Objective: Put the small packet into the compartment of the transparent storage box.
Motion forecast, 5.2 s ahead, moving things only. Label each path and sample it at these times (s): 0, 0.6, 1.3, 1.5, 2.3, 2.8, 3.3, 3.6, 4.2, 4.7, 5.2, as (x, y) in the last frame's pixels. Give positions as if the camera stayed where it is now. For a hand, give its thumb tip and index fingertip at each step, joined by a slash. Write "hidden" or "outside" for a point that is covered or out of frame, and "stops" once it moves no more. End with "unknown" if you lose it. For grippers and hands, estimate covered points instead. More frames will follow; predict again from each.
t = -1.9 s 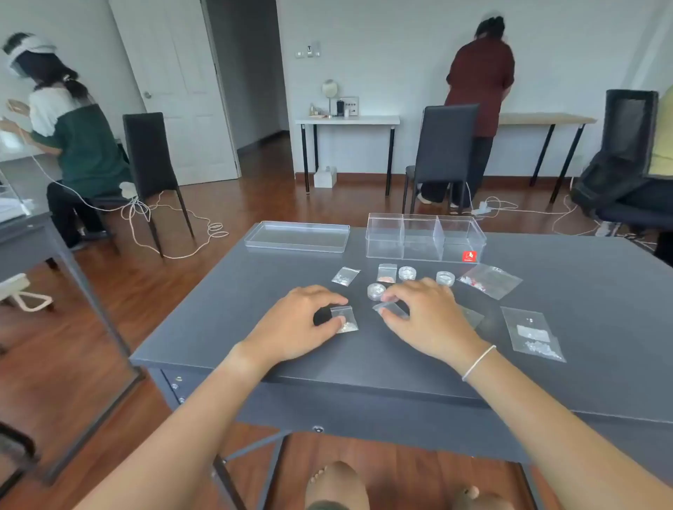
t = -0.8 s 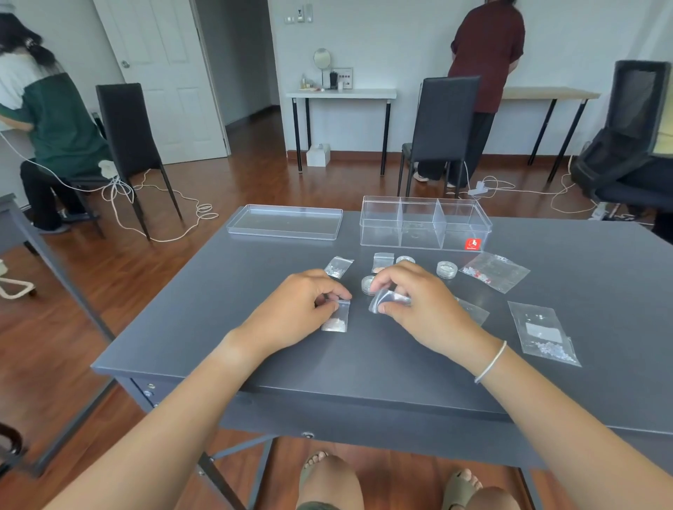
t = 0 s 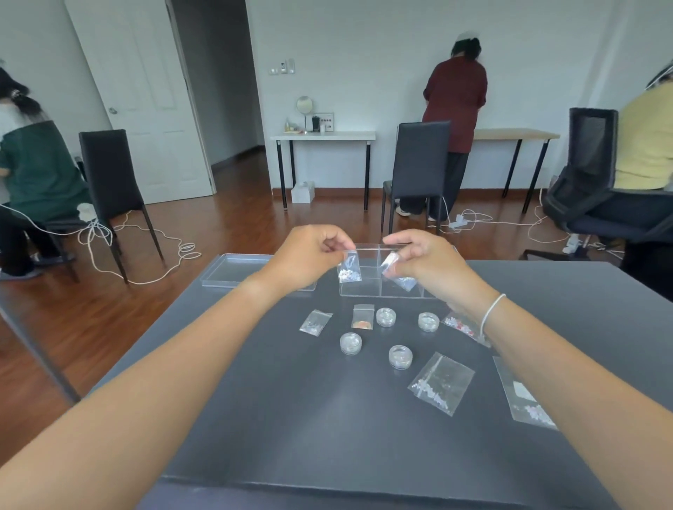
tiny packet of pale beads: (349, 267) (358, 258) (360, 283) (360, 283) hidden hidden hidden hidden hidden hidden hidden
tiny packet of white beads: (399, 271) (382, 241) (374, 247) (364, 259) (358, 282) (358, 282) (358, 282) (358, 282) (358, 282) hidden hidden
tiny packet of silver pieces: (316, 323) (316, 323) (316, 323) (316, 323) (316, 323) (312, 323) (318, 298) (327, 261) (357, 262) (359, 282) (359, 282)
tiny packet of orange beads: (363, 317) (363, 317) (363, 317) (363, 317) (363, 317) (362, 316) (363, 319) (367, 291) (393, 262) (395, 263) (375, 246)
left hand: (347, 254)/(354, 253) (358, 247)/(365, 248) (347, 256)/(356, 254) (330, 260)/(340, 258) (325, 321)/(332, 309) (323, 317)/(326, 316) (323, 295)/(320, 289) (328, 256)/(326, 251) (362, 254)/(368, 253) (355, 251)/(364, 248) (333, 295)/(345, 291)
right hand: (385, 270)/(378, 241) (388, 233)/(384, 228) (381, 242)/(380, 238) (369, 250)/(365, 248) (365, 262)/(355, 268) (356, 313)/(352, 296) (368, 296)/(355, 298) (375, 278)/(370, 279) (406, 253)/(404, 252) (407, 253)/(405, 253) (389, 236)/(379, 236)

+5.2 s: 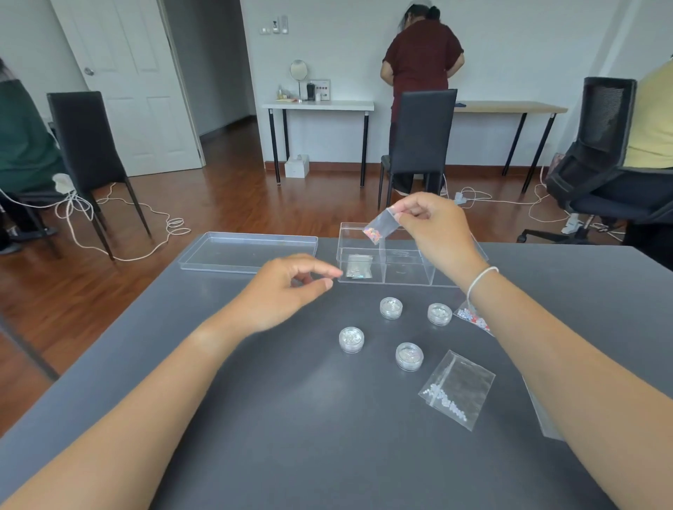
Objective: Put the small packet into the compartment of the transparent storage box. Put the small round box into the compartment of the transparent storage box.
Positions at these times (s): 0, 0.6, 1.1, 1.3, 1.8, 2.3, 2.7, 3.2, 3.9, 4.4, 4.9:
tiny packet of orange beads: (382, 225) (362, 266) stops
small round clear box: (351, 340) (351, 340) (353, 335) (354, 329) (364, 275) (401, 234) (394, 249) stops
small round clear box: (391, 308) (391, 308) (391, 308) (391, 308) (403, 294) (446, 251) (447, 250) (446, 251) (433, 235) (410, 247) (407, 252)
left hand: (332, 282)/(346, 277) (362, 354)/(373, 328) (359, 348)/(370, 328) (362, 342)/(371, 324) (368, 283)/(377, 270) (409, 237)/(407, 231) (405, 247)/(402, 241) (400, 246)/(398, 245) (354, 247)/(351, 228) (352, 251)/(350, 239) (351, 252)/(350, 240)
right hand: (398, 214)/(386, 213) (371, 234)/(355, 248) (379, 264)/(369, 264) (380, 301)/(379, 289) (397, 296)/(397, 292) (436, 253)/(441, 247) (439, 251)/(445, 248) (440, 252)/(443, 249) (426, 232)/(429, 230) (407, 242)/(413, 244) (414, 244)/(413, 248)

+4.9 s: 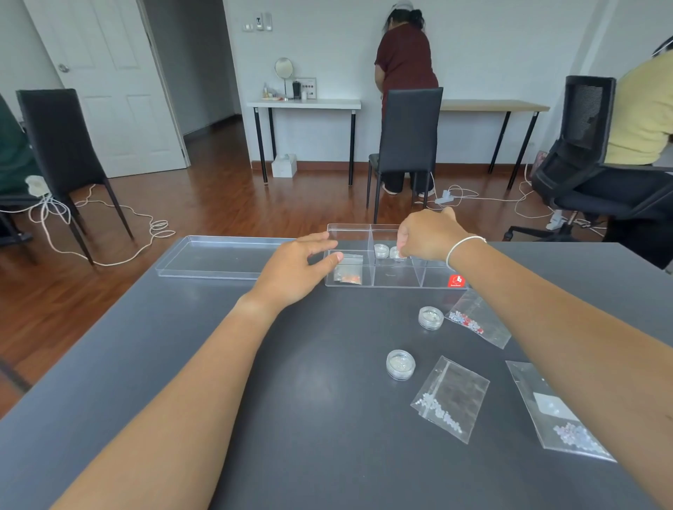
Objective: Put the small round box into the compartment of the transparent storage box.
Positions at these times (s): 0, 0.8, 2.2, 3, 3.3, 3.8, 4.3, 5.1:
small round clear box: (400, 365) (400, 365) (397, 301) (384, 258) (383, 265) stops
small round clear box: (430, 318) (430, 318) (437, 294) (446, 276) (446, 276) (446, 278) (427, 248) (402, 261)
left hand: (338, 254)/(337, 241) (349, 251)/(348, 234) (405, 310)/(413, 298) (392, 264)/(392, 257) (391, 270)/(389, 262) (378, 242)/(381, 239) (329, 260)/(334, 245) (331, 263)/(336, 244)
right hand: (403, 244)/(402, 248) (435, 298)/(432, 291) (433, 294)/(433, 292) (444, 279)/(443, 270) (444, 279)/(442, 270) (443, 280)/(442, 273) (423, 250)/(424, 245) (401, 262)/(400, 259)

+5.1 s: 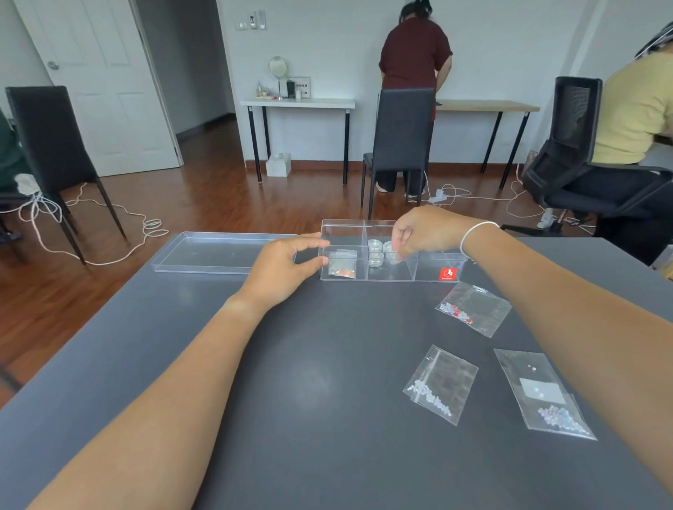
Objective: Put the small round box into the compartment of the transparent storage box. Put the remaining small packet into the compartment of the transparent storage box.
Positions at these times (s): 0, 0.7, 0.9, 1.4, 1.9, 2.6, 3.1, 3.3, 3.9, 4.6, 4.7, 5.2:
packet of red and white beads: (474, 308) (474, 308) (474, 308) (474, 308) (481, 315) (493, 300) (499, 240) (483, 212) (441, 247) (436, 263) stops
packet of white beads: (442, 384) (442, 384) (442, 384) (442, 384) (442, 384) (437, 365) (441, 291) (439, 258) (431, 217) (439, 233) (438, 238) (443, 253)
left hand: (326, 257)/(331, 239) (326, 257)/(331, 240) (329, 253)/(332, 234) (416, 325)/(427, 303) (447, 372)/(455, 343) (431, 340)/(435, 342) (415, 270)/(425, 271) (413, 239)/(422, 238) (414, 194)/(422, 192) (422, 213)/(430, 213) (421, 219)/(430, 218) (410, 229)/(417, 225)
right hand: (394, 257)/(393, 254) (417, 242)/(417, 246) (461, 269)/(462, 273) (469, 304)/(473, 279) (475, 303)/(468, 278) (493, 267)/(487, 268) (519, 223)/(509, 213) (509, 198)/(494, 186) (446, 215)/(427, 216) (529, 242)/(520, 241) (526, 245)/(516, 243) (511, 285)/(506, 287)

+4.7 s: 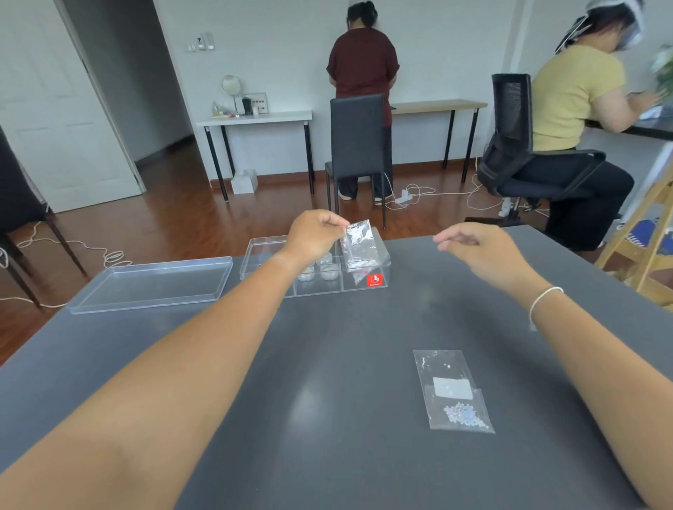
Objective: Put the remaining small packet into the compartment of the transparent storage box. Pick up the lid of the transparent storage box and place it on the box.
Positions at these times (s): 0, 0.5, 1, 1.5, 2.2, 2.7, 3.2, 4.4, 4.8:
packet of white beads: (360, 245) (365, 259) (365, 259) (365, 259) (365, 259) hidden hidden hidden hidden
bead packet with white label: (453, 389) (453, 389) (453, 389) (454, 382) (380, 217) (362, 249) (358, 261) stops
transparent storage box lid: (154, 285) (154, 285) (154, 285) (154, 285) (154, 285) (154, 285) (154, 285) (154, 285) (140, 291)
left hand: (344, 228)/(351, 226) (331, 239)/(340, 234) (261, 270)/(264, 259) (250, 281)/(255, 268) (239, 278)/(249, 265) (244, 273)/(252, 265) (238, 276)/(247, 263) (92, 321)/(104, 300) (57, 321)/(61, 301)
right hand: (442, 242)/(432, 242) (424, 285)/(418, 288) (420, 386)/(410, 355) (424, 376)/(412, 346) (383, 190)/(367, 172) (352, 226)/(342, 222) (346, 237)/(334, 233) (204, 303)/(194, 300) (193, 296)/(177, 301)

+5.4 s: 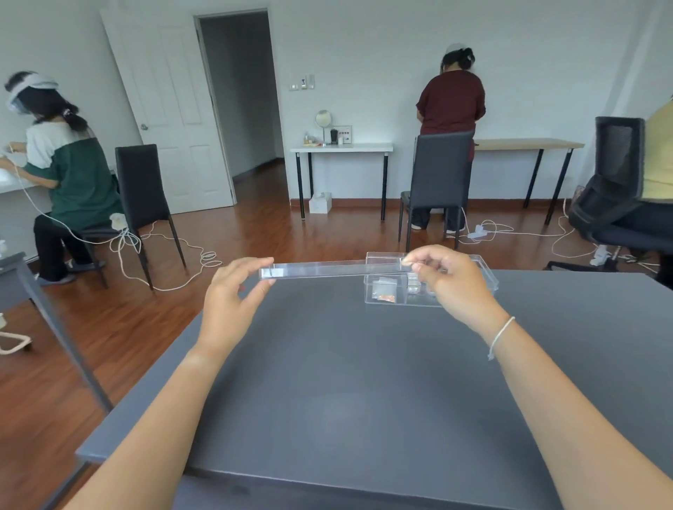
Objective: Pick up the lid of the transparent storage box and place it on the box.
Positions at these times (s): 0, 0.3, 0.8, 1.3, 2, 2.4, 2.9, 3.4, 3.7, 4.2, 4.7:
transparent storage box lid: (334, 269) (386, 262) (438, 245) (437, 245) (433, 256) (430, 262) stops
left hand: (270, 279)/(275, 259) (315, 270)/(322, 258) (364, 246)/(370, 231) (376, 250)/(371, 238) (384, 275)/(367, 244) (382, 275)/(366, 251) (382, 275)/(365, 253) (380, 277)/(364, 257) (380, 278)/(365, 258) (378, 278)/(364, 259) (375, 281)/(362, 263)
right hand: (414, 263)/(403, 266) (467, 258)/(453, 257) (511, 247)/(510, 229) (502, 246)/(502, 233) (485, 279)/(497, 246) (484, 279)/(492, 253) (482, 279)/(489, 254) (482, 279)/(488, 257) (481, 281)/(488, 257) (480, 280)/(486, 258) (480, 286)/(494, 259)

